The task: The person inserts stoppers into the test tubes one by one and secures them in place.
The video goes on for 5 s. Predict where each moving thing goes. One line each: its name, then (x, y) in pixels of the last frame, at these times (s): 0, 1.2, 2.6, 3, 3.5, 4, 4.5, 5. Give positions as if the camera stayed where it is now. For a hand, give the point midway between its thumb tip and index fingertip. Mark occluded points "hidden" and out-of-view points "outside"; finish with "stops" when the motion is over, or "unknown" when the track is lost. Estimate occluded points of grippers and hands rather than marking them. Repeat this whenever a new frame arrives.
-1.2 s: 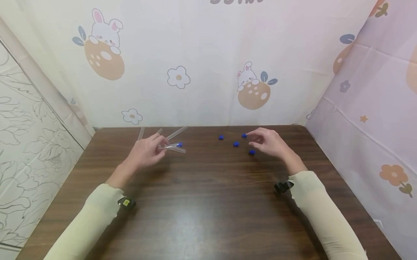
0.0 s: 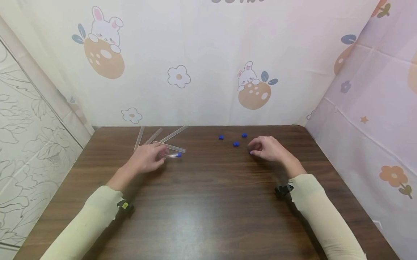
blue stopper: hidden (251, 152) (252, 152) (252, 148) (252, 144) (250, 144) (247, 142) (243, 140)
left hand: (171, 157) (170, 162) (171, 159) (170, 156) (170, 150) (170, 148) (172, 145) (176, 145)
right hand: (258, 150) (258, 153) (259, 152) (259, 149) (259, 146) (257, 146) (253, 143) (250, 142)

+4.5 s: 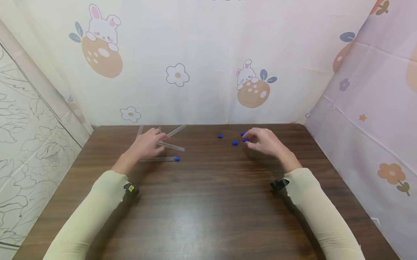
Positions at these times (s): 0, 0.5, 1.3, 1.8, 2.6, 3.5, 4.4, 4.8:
clear test tube: (169, 146) (169, 146) (169, 146) (169, 146) (168, 142) (163, 132) stops
blue stopper: (246, 140) (242, 138) (240, 137) (239, 135) (239, 131) (240, 125) stops
left hand: (171, 144) (175, 144) (174, 147) (174, 147) (173, 143) (168, 133) (166, 130) (170, 129)
right hand: (252, 142) (249, 140) (247, 139) (247, 137) (246, 134) (248, 127) stops

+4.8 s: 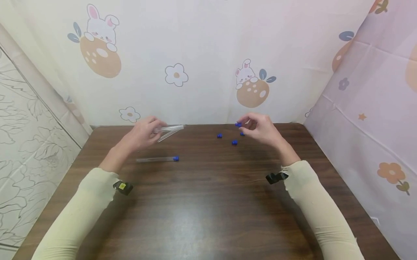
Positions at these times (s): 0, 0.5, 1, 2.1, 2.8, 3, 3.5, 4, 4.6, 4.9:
clear test tube: (163, 129) (167, 131) (173, 133) (187, 132) (191, 133) stops
blue stopper: (238, 125) (236, 126) (232, 127) (223, 130) (217, 131) (216, 132) (215, 132) stops
left hand: (169, 130) (172, 131) (179, 133) (193, 133) (198, 134) stops
right hand: (246, 127) (243, 128) (239, 129) (231, 132) (225, 133) (223, 133) (221, 133) (222, 132) (221, 135) (221, 136)

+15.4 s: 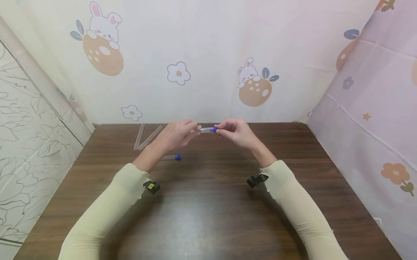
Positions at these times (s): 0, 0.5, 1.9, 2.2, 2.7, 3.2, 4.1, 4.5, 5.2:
clear test tube: (195, 131) (195, 130) (174, 132) (173, 128) (170, 126) (167, 126) (166, 132) (164, 134) (162, 143)
blue stopper: (214, 129) (214, 128) (193, 129) (192, 125) (189, 123) (186, 123) (184, 128) (183, 132) (181, 142)
left hand: (205, 133) (203, 132) (183, 132) (182, 129) (179, 127) (176, 126) (174, 132) (174, 134) (172, 142)
right hand: (222, 131) (223, 129) (241, 128) (242, 126) (242, 123) (242, 121) (241, 127) (242, 129) (242, 136)

